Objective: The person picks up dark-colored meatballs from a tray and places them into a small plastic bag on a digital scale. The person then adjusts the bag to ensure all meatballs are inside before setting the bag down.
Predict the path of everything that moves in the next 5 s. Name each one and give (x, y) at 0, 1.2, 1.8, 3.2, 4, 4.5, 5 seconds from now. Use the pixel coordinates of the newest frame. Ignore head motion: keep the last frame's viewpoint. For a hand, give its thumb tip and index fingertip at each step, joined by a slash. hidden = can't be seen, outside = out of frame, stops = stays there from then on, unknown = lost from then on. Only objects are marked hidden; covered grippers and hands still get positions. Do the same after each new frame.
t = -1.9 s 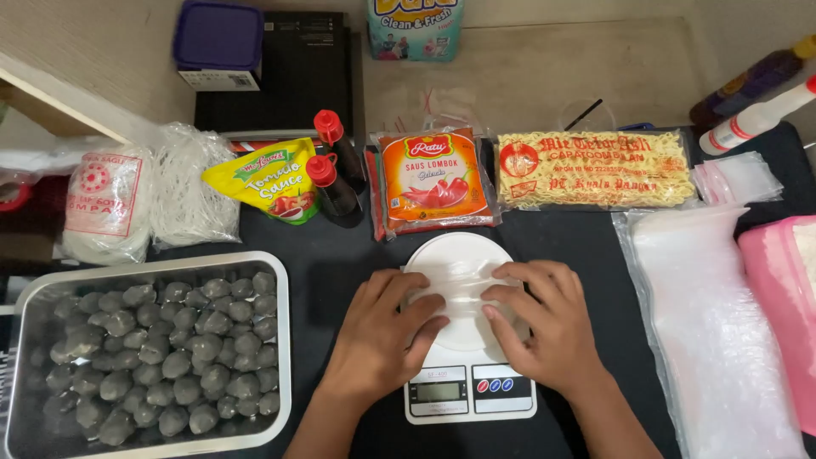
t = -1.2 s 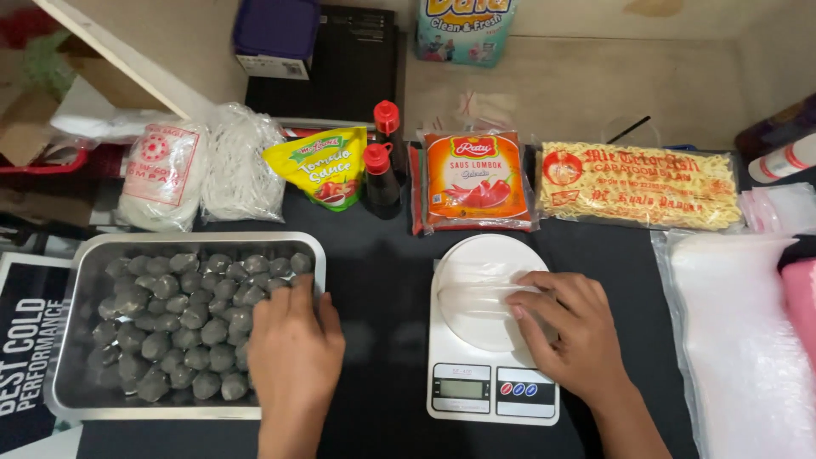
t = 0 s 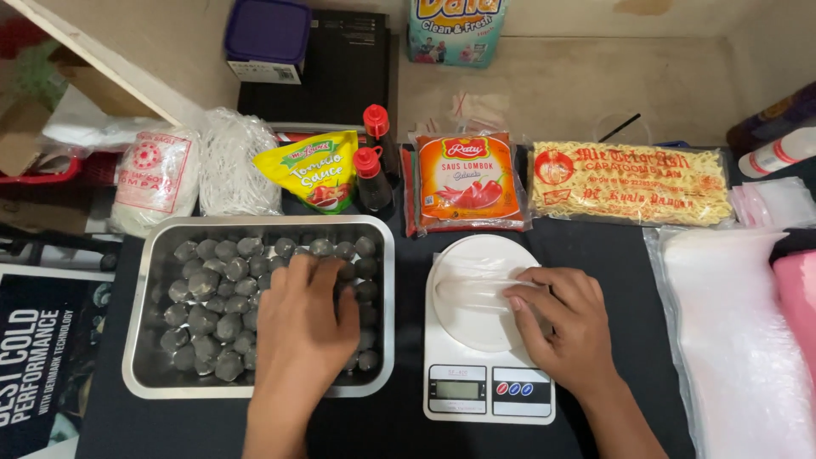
small clear plastic bag: (485, 288) (507, 284) (510, 284) (503, 281) (505, 282) (499, 281) (495, 282)
left hand: (346, 293)/(340, 271) (505, 302)/(516, 282) (519, 300)/(516, 287) (514, 304)/(511, 290) (515, 304)/(516, 286) (511, 305)/(516, 282) (375, 286)/(384, 262)
right hand: (515, 299)/(506, 295) (539, 305)/(518, 293) (524, 306)/(518, 280) (520, 312)/(524, 299) (527, 312)/(523, 300) (532, 303)/(524, 303) (515, 311)/(521, 297)

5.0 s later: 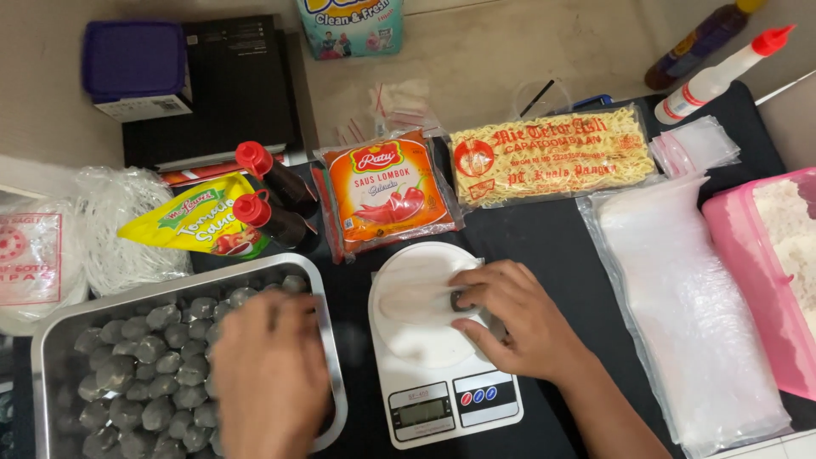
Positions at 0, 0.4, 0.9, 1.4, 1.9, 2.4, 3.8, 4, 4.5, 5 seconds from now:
small clear plastic bag: (431, 298) (429, 299) (421, 302) (436, 291) (433, 284) (432, 283) (441, 287) stops
dark meatball: hidden hidden hidden hidden (430, 283) (428, 291) (422, 290) (412, 298) stops
left hand: (308, 330)/(313, 301) (267, 333)/(270, 295) (324, 314)/(323, 300) (435, 306)/(451, 285) (451, 299)/(436, 279) (447, 313)/(431, 292) (437, 313)/(439, 287) (435, 318)/(423, 302) (421, 311)/(419, 301) (399, 322)/(419, 307)
right hand: (456, 326)/(460, 308) (453, 327)/(455, 307) (446, 324)/(440, 310) (455, 314)/(448, 293) (462, 305)/(457, 297) (460, 300)/(457, 306) (465, 306)/(459, 299) (467, 302)/(464, 301) (471, 302)/(467, 303) (464, 306)/(462, 303)

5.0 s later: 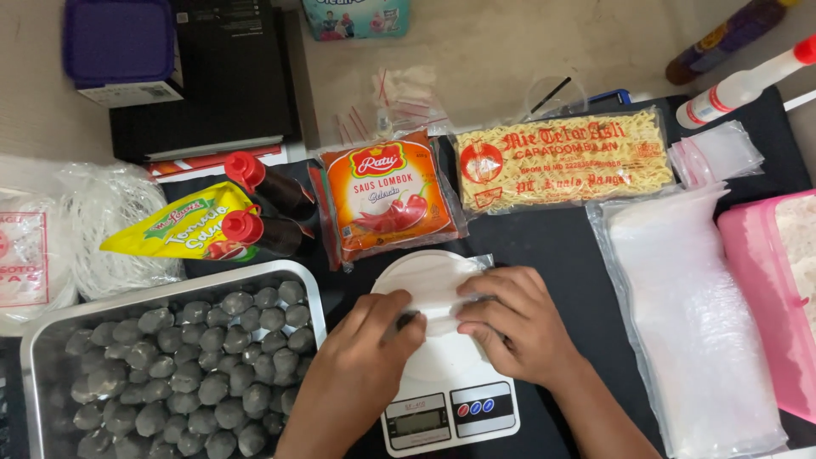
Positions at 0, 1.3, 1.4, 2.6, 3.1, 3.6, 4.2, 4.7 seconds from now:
dark meatball: hidden hidden hidden (277, 351) (389, 335) (397, 324) (445, 305) (453, 312)
left hand: (396, 337)/(417, 323) (398, 326)/(412, 313) (430, 334)/(416, 317) (289, 357)/(275, 338) (386, 352)/(376, 318) (394, 342)/(388, 325) (447, 317)/(445, 317) (428, 325)/(436, 310)
right hand: (464, 326)/(462, 320) (467, 326)/(465, 315) (480, 322)/(469, 323) (452, 338)/(460, 311) (451, 332)/(455, 308) (450, 333)/(454, 299) (460, 330)/(461, 296) (458, 321)/(451, 310)

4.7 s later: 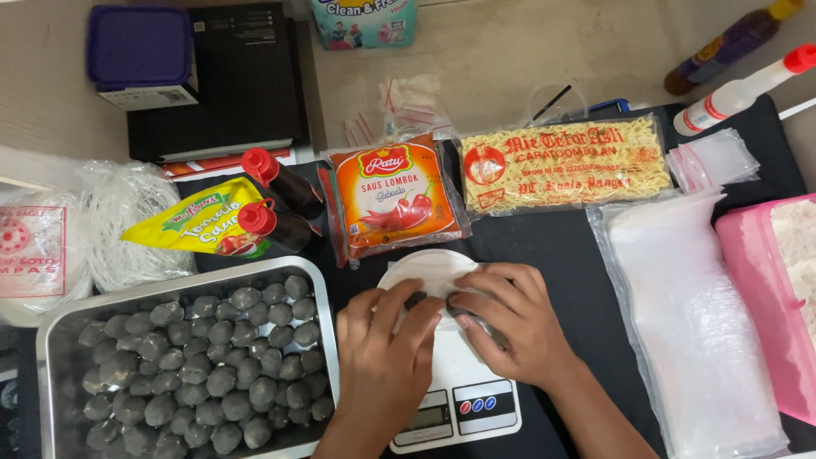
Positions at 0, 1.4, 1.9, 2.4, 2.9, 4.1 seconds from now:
dark meatball: hidden (290, 333) (281, 333) (329, 323) (454, 388) (439, 343)
left hand: (432, 318)/(440, 303) (299, 327)/(279, 306) (298, 319)/(286, 303) (315, 338)/(325, 309) (421, 363)/(411, 333) (427, 351)/(444, 334)
right hand: (462, 314)/(454, 304) (448, 322)/(451, 303) (447, 322)/(450, 302) (447, 321)/(448, 301) (444, 312)/(447, 294) (457, 315)/(450, 301)

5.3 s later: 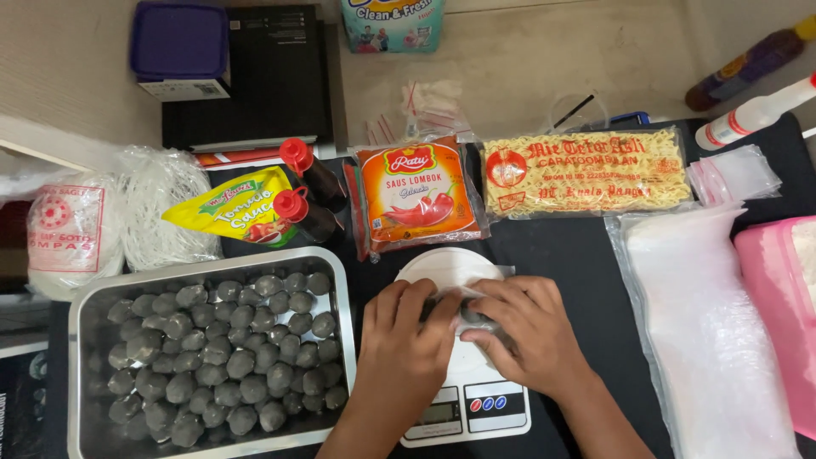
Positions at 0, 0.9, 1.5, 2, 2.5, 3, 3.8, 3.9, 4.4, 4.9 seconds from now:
small clear plastic bag: (462, 306) (458, 311) (459, 319) (459, 320) (461, 317) (461, 318) (456, 322) (455, 322) (456, 323) (460, 312)
left hand: (451, 315)/(456, 293) (456, 340)/(440, 286) (416, 328)/(437, 308) (428, 332)/(433, 325) (443, 336)/(440, 316) (445, 343)/(431, 312) (446, 348)/(431, 335) (446, 348)/(429, 337) (451, 347)/(434, 335) (443, 333)/(422, 324)
right hand: (464, 335)/(473, 307) (489, 325)/(486, 324) (497, 320)/(482, 314) (483, 338)/(489, 328) (480, 342)/(482, 315) (484, 338)/(501, 327) (473, 347)/(481, 318) (471, 345)/(477, 309) (476, 348)/(483, 333) (465, 337)/(498, 320)

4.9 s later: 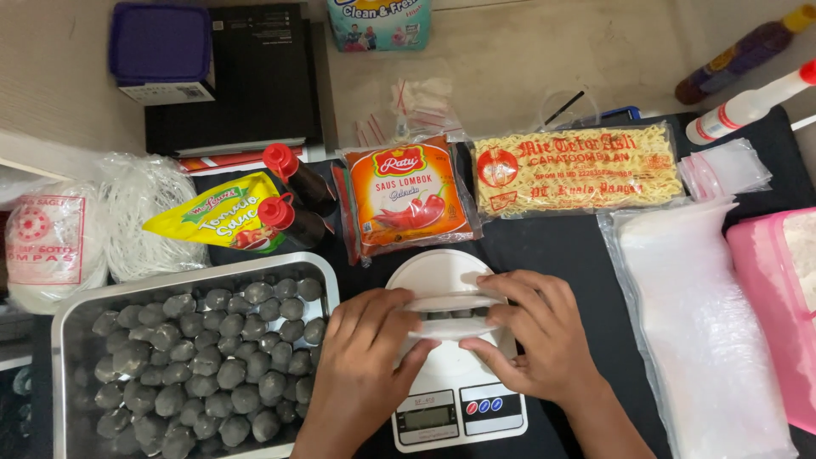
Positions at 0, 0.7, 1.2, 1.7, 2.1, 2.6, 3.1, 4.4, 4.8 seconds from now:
dark meatball: hidden hidden hidden hidden hidden (335, 321) (346, 318) (439, 317) (436, 315)
left hand: (436, 338)/(415, 329) (415, 328)/(420, 304) (410, 336)/(415, 297) (323, 351)/(333, 311) (313, 335)/(312, 308) (313, 320)/(344, 299) (323, 322)/(340, 313) (437, 335)/(427, 320) (428, 333)/(424, 313)
right hand: (459, 342)/(492, 323) (470, 337)/(484, 325) (478, 328)/(473, 294) (483, 317)/(477, 282) (480, 320)/(475, 286) (479, 320)/(475, 288) (473, 323)/(476, 290) (475, 332)/(465, 319) (480, 331)/(465, 316)

